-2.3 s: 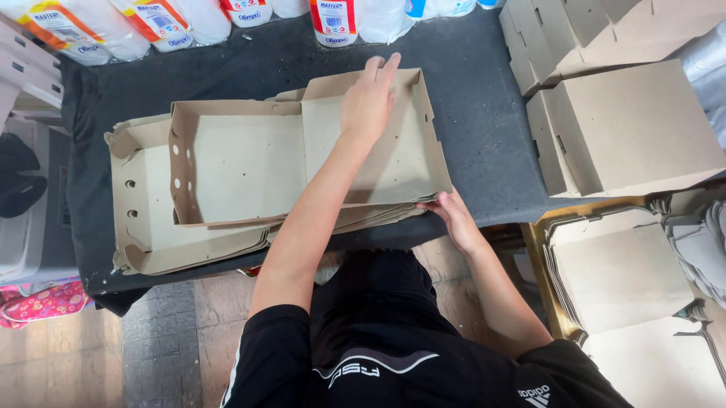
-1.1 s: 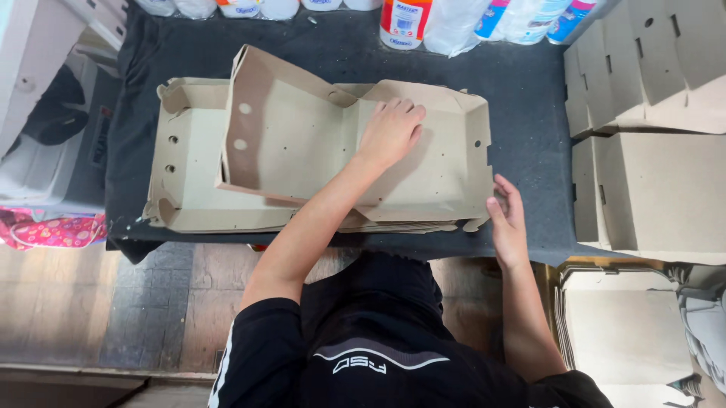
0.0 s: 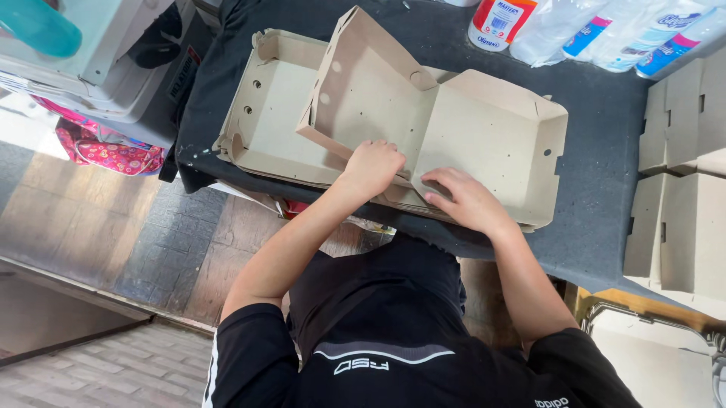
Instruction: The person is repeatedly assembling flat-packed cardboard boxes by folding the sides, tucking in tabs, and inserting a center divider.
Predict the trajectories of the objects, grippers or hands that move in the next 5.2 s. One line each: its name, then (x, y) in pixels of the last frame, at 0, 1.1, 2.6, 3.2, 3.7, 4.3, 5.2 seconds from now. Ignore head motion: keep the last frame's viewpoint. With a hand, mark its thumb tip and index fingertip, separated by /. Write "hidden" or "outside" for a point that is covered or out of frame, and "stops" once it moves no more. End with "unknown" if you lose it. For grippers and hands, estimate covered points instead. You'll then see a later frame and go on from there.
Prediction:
left hand: (389, 170)/(391, 168) (377, 175)/(387, 179) (355, 151)/(331, 127) (369, 164)/(340, 139) (371, 178)/(346, 155) (368, 189)/(346, 163) (355, 206)/(358, 182)
right hand: (427, 196)/(423, 179) (439, 97)/(436, 93) (424, 82)/(428, 82) (367, 124)/(366, 105) (355, 142)/(359, 129) (353, 159)/(350, 127) (395, 51)/(400, 48)

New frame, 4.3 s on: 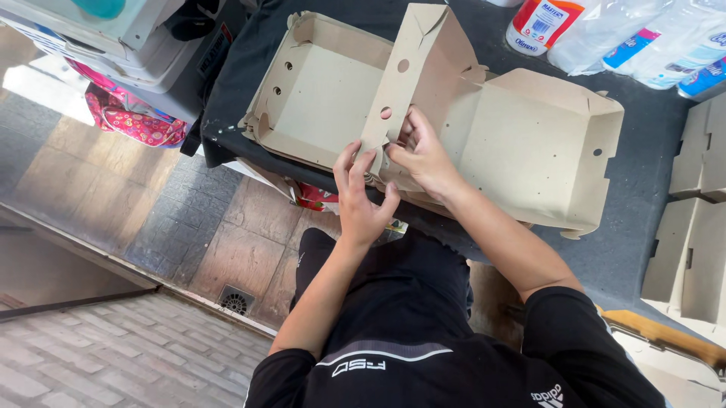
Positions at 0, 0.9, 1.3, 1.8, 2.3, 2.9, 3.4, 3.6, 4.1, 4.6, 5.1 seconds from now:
brown cardboard clamshell box: (471, 130) (459, 139) (457, 138) (454, 138) (444, 143) (420, 120) (410, 121) stops
left hand: (392, 181)/(374, 152) (376, 196)/(383, 172) (377, 195)/(382, 173) (378, 192)/(377, 174) (339, 178)/(339, 155) (280, 149)/(270, 130) (275, 139)/(253, 118) (314, 130)/(319, 118) (322, 125)/(297, 102) (323, 124)/(296, 101) (342, 138)/(326, 118)
right hand: (381, 148)/(382, 116) (436, 43)/(442, 40) (430, 48)/(436, 44) (427, 50)/(420, 21) (387, 52)/(405, 6) (372, 195)/(357, 150) (385, 187)/(376, 164) (381, 191)/(372, 167) stops

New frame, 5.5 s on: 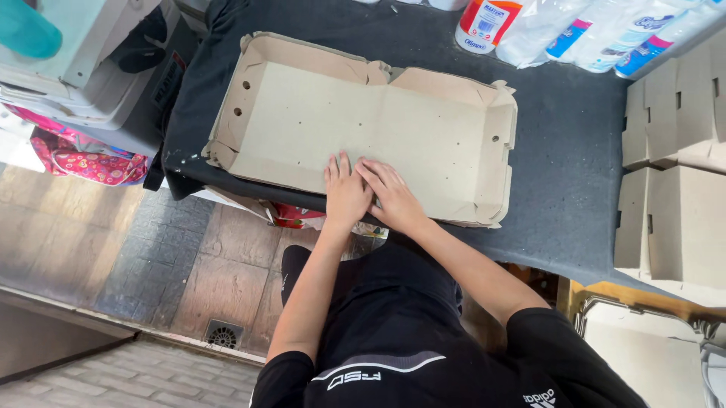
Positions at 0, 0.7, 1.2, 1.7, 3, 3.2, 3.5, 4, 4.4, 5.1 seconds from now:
brown cardboard clamshell box: (687, 232) (687, 232) (687, 232) (687, 232) outside (720, 205) (651, 157) (506, 132) (465, 142) (468, 132)
left hand: (372, 180)/(363, 159) (383, 191)/(363, 161) (414, 199)/(404, 169) (467, 244)/(479, 216) (464, 246)/(481, 217) (464, 247)/(481, 217) (461, 249)/(478, 219) (484, 220)/(498, 184) (472, 197)/(471, 159) (446, 189)/(425, 165)
right hand: (362, 203)/(357, 167) (454, 204)/(455, 183) (475, 210)/(482, 189) (647, 265)/(705, 253) outside outside (707, 263)/outside (573, 204)/(604, 184) (523, 206)/(549, 182) (552, 172)/(576, 153)

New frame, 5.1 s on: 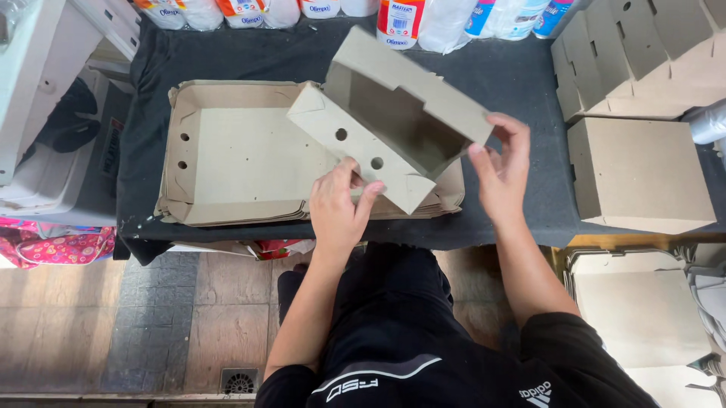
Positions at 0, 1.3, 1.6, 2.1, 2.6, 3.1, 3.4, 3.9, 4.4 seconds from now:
brown cardboard clamshell box: (391, 125) (356, 129) (351, 131) (349, 132) (329, 139) (320, 139) (320, 139) (327, 138) (327, 138)
left hand: (382, 184)/(359, 166) (354, 198)/(356, 182) (323, 191)/(332, 185) (319, 191)/(333, 180) (396, 204)/(400, 195) (420, 206)/(418, 206) (420, 197)/(418, 196) (404, 107)/(409, 86) (406, 95)/(414, 94)
right hand: (475, 143)/(493, 119) (489, 168)/(483, 152) (485, 169)/(479, 154) (480, 173)/(475, 155) (448, 198)/(453, 156) (432, 205)/(442, 159) (431, 206)/(442, 162) (445, 216)/(442, 169) (445, 218)/(444, 178)

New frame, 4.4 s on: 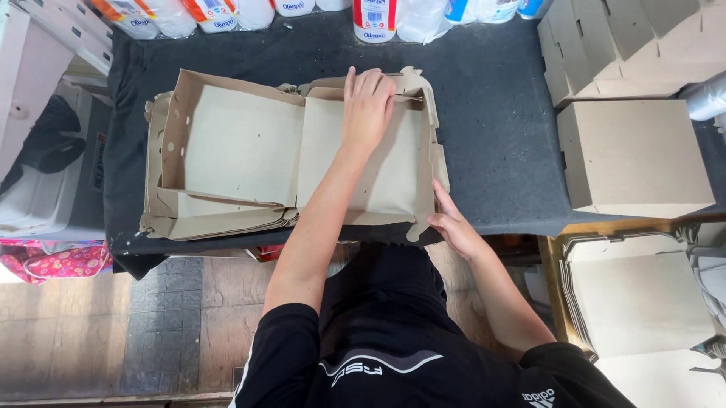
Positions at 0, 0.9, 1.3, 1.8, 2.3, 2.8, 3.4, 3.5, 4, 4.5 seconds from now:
brown cardboard clamshell box: (303, 145) (302, 148) (303, 148) (303, 147) (301, 149) (305, 150) (292, 153) (291, 154) (289, 155) (279, 155)
left hand: (383, 94)/(390, 93) (287, 100)/(294, 88) (278, 100)/(280, 101) (281, 102)/(284, 98) (283, 101)/(287, 98) (263, 120)/(256, 111) (185, 197)/(163, 192) (182, 203)/(161, 199) (155, 206)/(146, 200) (178, 181)/(162, 180)
right hand: (431, 219)/(429, 176) (443, 195)/(433, 167) (440, 197)/(434, 171) (442, 198)/(435, 174) (439, 199)/(432, 175) (443, 191)/(443, 169) (416, 171)/(417, 149) (395, 180)/(391, 165) (355, 209)/(349, 200) (317, 209)/(307, 198)

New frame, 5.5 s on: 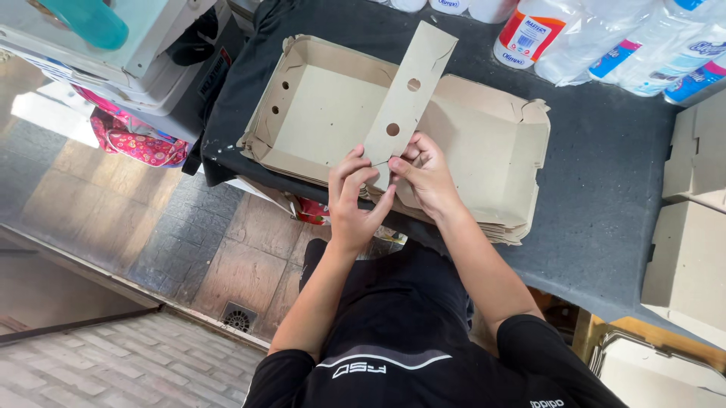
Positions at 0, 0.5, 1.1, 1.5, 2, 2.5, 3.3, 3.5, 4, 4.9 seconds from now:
brown cardboard clamshell box: (431, 130) (428, 127) (432, 128) (435, 125) (427, 133) (433, 137) (431, 140) (430, 140) (404, 135) (403, 135)
left hand: (395, 183)/(376, 172) (391, 187)/(378, 176) (392, 190)/(381, 178) (395, 192)/(383, 180) (387, 198)/(381, 187) (391, 206)/(388, 193) (382, 207)/(383, 194) (374, 210)/(380, 193) (318, 181)/(315, 144) (301, 148)/(293, 124)
right hand: (388, 158)/(394, 145) (386, 164)/(399, 145) (389, 167)/(405, 148) (390, 169)/(404, 152) (437, 112)/(434, 103) (443, 93)/(451, 87) (443, 89)/(446, 74) (463, 69)/(443, 58) (429, 88)/(421, 58) (442, 189)/(437, 173)

